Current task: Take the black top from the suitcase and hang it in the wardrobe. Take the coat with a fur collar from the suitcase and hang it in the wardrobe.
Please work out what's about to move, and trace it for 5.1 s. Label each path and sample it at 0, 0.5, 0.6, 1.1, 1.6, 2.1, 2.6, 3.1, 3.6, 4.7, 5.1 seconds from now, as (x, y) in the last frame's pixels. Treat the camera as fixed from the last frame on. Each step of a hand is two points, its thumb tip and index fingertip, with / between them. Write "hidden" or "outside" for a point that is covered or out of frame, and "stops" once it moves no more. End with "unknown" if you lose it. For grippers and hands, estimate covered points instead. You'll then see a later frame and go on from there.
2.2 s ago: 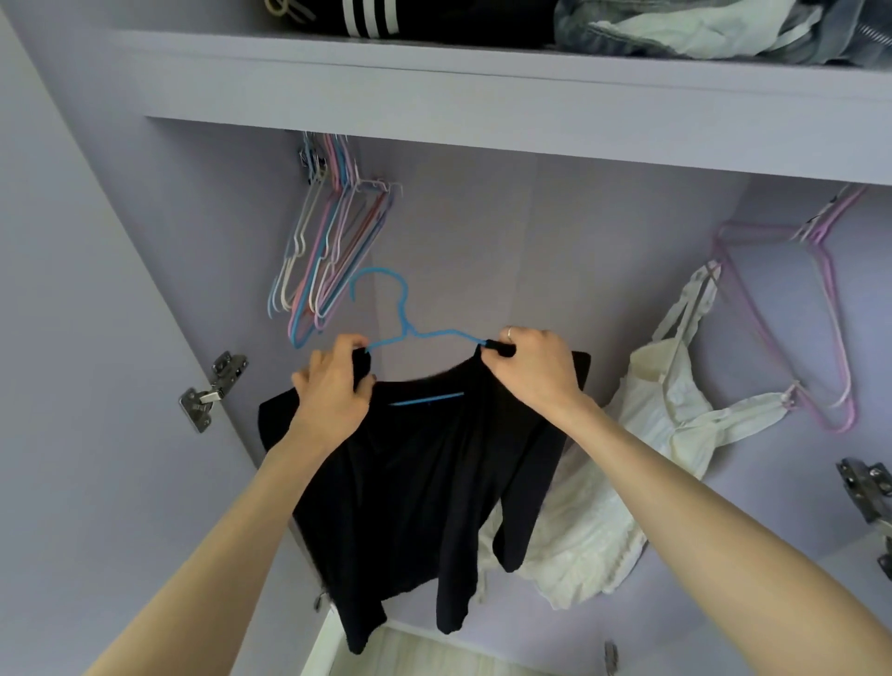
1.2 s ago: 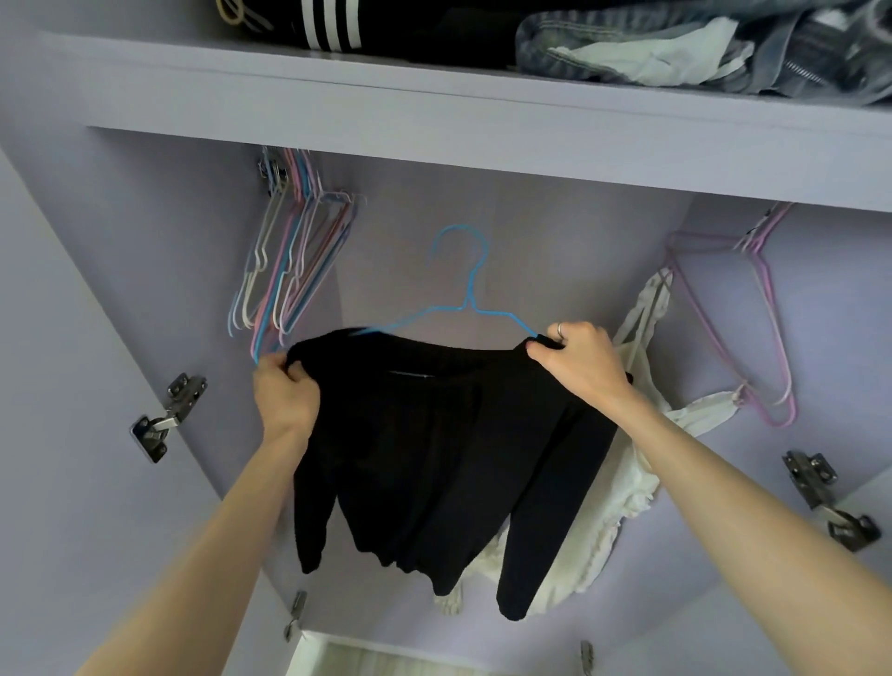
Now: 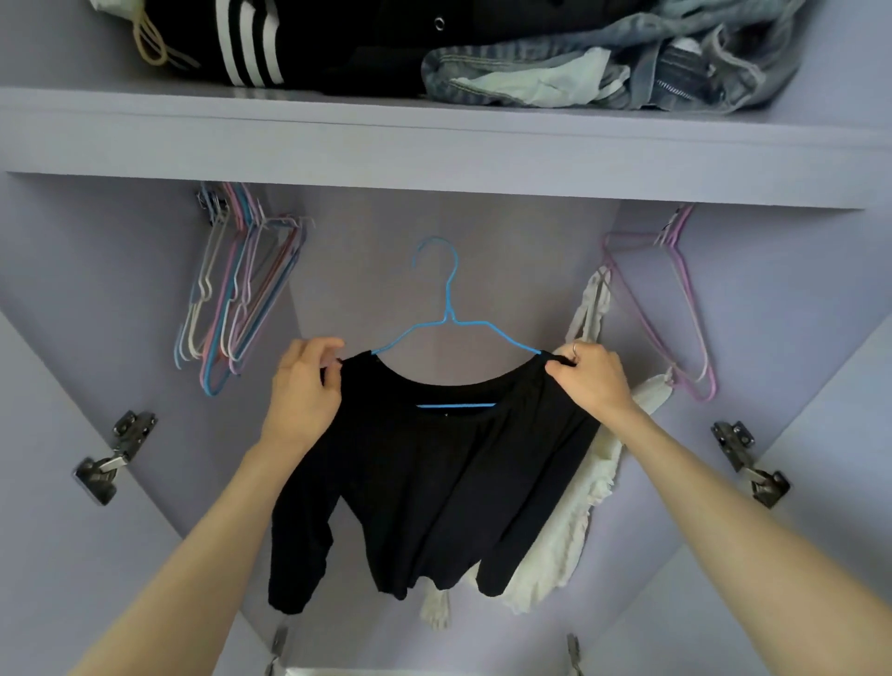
black long-sleeved top: (439, 474) (582, 419) (589, 403) (586, 397) (597, 404) stops
blue wire hanger: (450, 329) (607, 269) (617, 247) (657, 256) (663, 256) (652, 247) stops
left hand: (329, 366)/(341, 345) (448, 259)/(483, 177) (455, 251)/(496, 165) (455, 250)/(498, 163) (450, 256)/(493, 167) (490, 364)/(504, 304) outside outside outside outside outside
right hand: (551, 360)/(567, 378) (670, 315)/(671, 333) (679, 298)/(676, 311) (671, 289)/(678, 305) (676, 297)/(682, 314) (685, 393)/(695, 381) outside outside outside outside outside

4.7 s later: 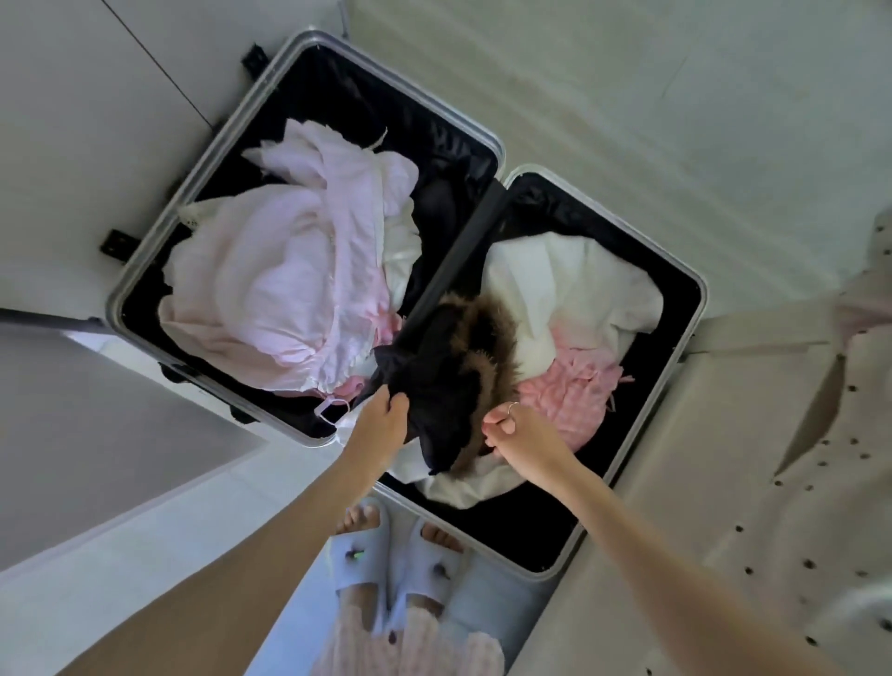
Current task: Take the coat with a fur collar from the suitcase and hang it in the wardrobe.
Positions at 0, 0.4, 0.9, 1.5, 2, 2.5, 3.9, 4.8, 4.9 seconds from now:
left hand: (399, 395)/(410, 408) (187, 314)/(238, 377) unknown
right hand: (486, 423)/(482, 422) (466, 592)/(520, 370) unknown

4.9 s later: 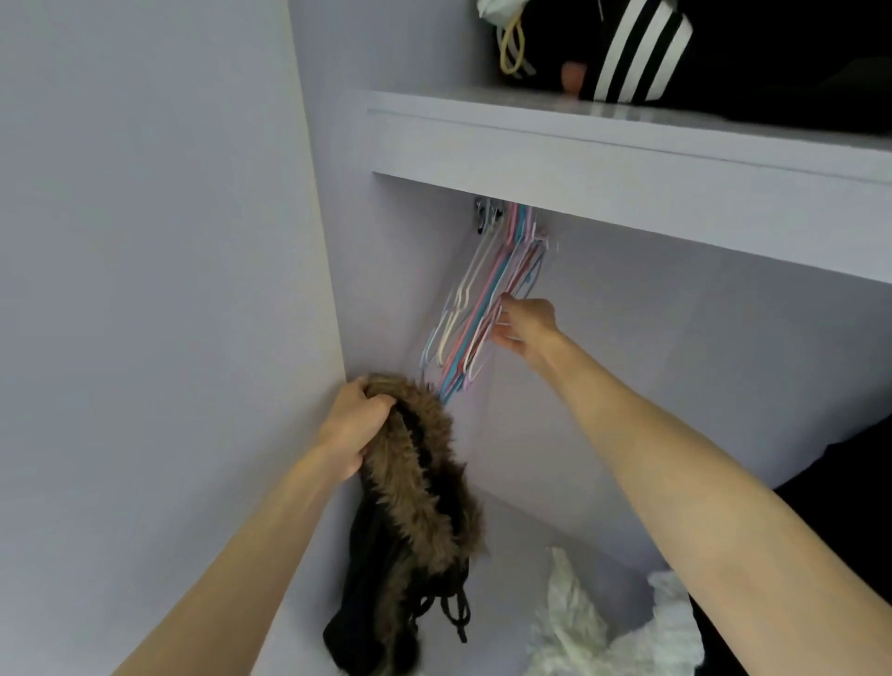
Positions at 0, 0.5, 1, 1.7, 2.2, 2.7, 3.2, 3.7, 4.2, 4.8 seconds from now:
black coat with fur collar: (407, 509) (435, 498) (475, 527) (499, 596) (492, 579) (549, 578) (564, 587) (540, 550) (519, 557) (586, 569)
white wire hanger: (505, 304) (552, 295) (616, 342) (622, 511) (657, 560) (630, 550) (618, 497) (627, 454) (559, 464) (567, 475)
left hand: (388, 401)/(401, 390) (405, 402)/(422, 391) (449, 416)/(460, 408) (477, 462)/(468, 464) (480, 469)/(452, 454) (583, 491)/(571, 469) (552, 474)/(582, 434) (589, 428)/(590, 425) (532, 424)/(523, 432) (543, 422)/(520, 427)
right hand: (497, 298)/(493, 309) (554, 280)/(538, 280) (610, 324)/(605, 321) (655, 486)/(625, 513) (674, 523)/(706, 580) (647, 468)/(622, 515) (732, 462)/(715, 496) (578, 527)/(595, 495) (630, 524)/(626, 524) (753, 542)/(739, 524)

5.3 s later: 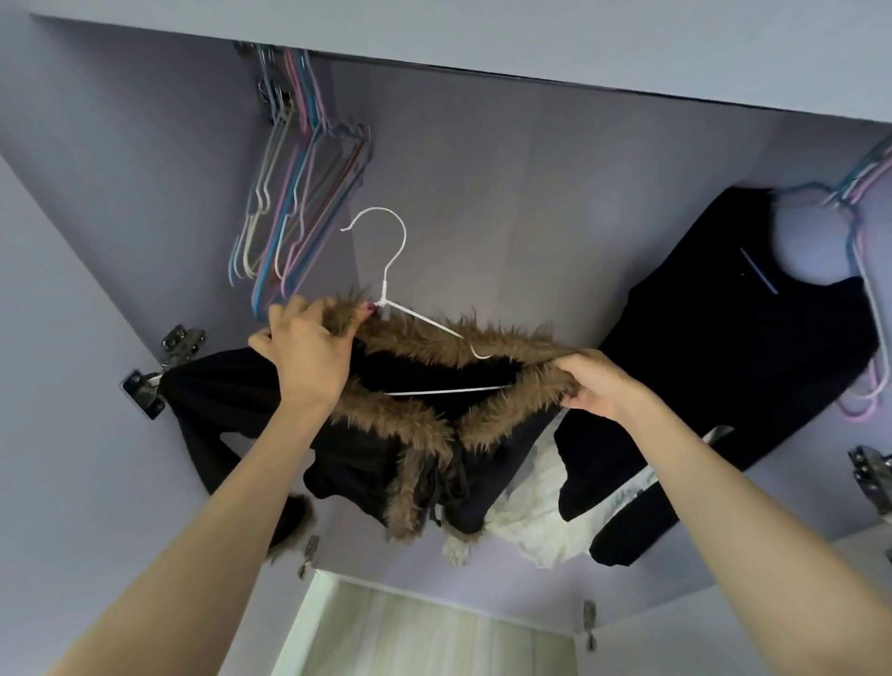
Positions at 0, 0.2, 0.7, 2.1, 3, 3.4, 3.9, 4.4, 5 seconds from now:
black coat with fur collar: (418, 425) (410, 432) (423, 418) (503, 407) (577, 447) (708, 420) (729, 373) (735, 396) (756, 429)
white wire hanger: (397, 346) (420, 362) (431, 355) (581, 301) (599, 337) (835, 260) (852, 183) (890, 213) outside
left hand: (361, 303)/(334, 311) (397, 332)/(373, 330) (416, 325)/(393, 329) (323, 317)/(331, 317) (496, 312)/(515, 291) (667, 242)/(722, 190) (651, 180)/(785, 50) (653, 189)/(769, 59) (655, 480)/(677, 415)
right hand: (546, 369)/(540, 363) (514, 336)/(512, 333) (484, 312)/(481, 339) (668, 340)/(662, 357) (704, 376)/(698, 353) (869, 346)/(874, 345) (847, 263)/(853, 266) (858, 299)/(865, 312) (788, 534)/(807, 494)

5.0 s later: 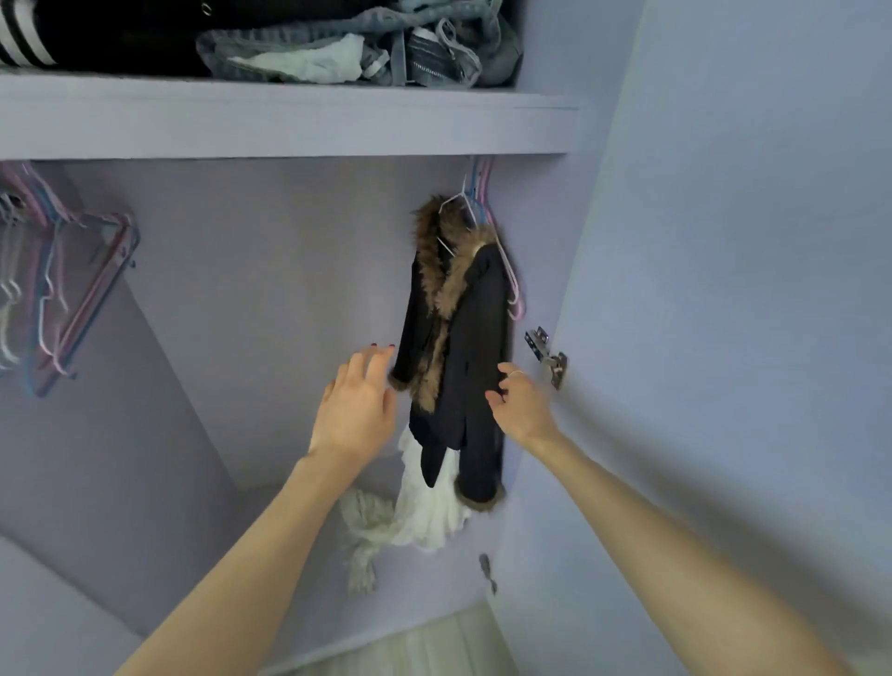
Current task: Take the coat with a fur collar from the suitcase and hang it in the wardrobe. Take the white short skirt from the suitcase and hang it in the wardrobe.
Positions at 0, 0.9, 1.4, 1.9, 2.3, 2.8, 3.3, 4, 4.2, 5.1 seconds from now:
white pleated short skirt: hidden outside outside outside outside outside outside outside outside (294, 622)
left hand: (386, 384)/(387, 341) outside outside outside outside outside outside outside outside (97, 463)/(113, 433)
right hand: (488, 394)/(497, 370) outside outside outside outside outside outside outside outside (387, 502)/(392, 488)

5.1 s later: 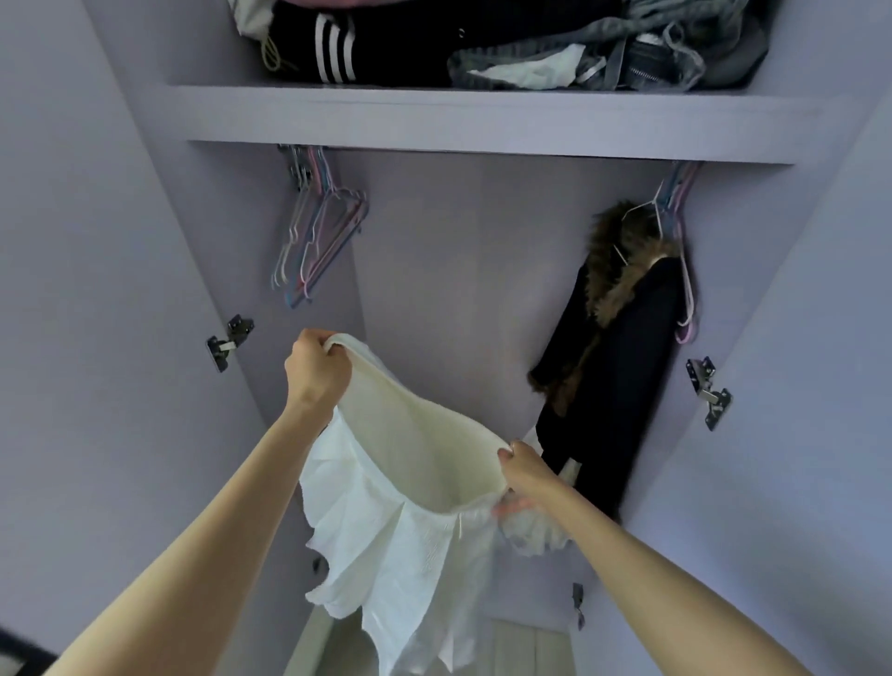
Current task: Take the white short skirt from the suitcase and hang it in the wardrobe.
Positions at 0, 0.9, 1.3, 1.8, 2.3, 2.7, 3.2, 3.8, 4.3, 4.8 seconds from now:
white pleated short skirt: (404, 509) (346, 380) (266, 365) (243, 366) (258, 366) (287, 397) (359, 404) (361, 403) (360, 388) (378, 409)
pink wire hanger: hidden (320, 227) (320, 227) (322, 224) (354, 223) (389, 262) (444, 341) (469, 350) (416, 325) (416, 324)
left hand: (319, 347)/(330, 332) (284, 295)/(295, 300) (267, 290)/(272, 296) (242, 288)/(241, 296) (268, 294)/(270, 307) (299, 323)/(302, 322) (339, 333)/(348, 333) (343, 332)/(344, 333) (391, 303)/(395, 305) (390, 312)/(397, 311)
right hand: (495, 459)/(503, 452) (430, 304)/(442, 327) (361, 291)/(364, 304) (319, 229)/(316, 230) (362, 218)/(354, 207) (396, 257)/(398, 276) (467, 314)/(451, 331) (496, 317)/(487, 341) (410, 295)/(404, 332) (432, 283)/(434, 302)

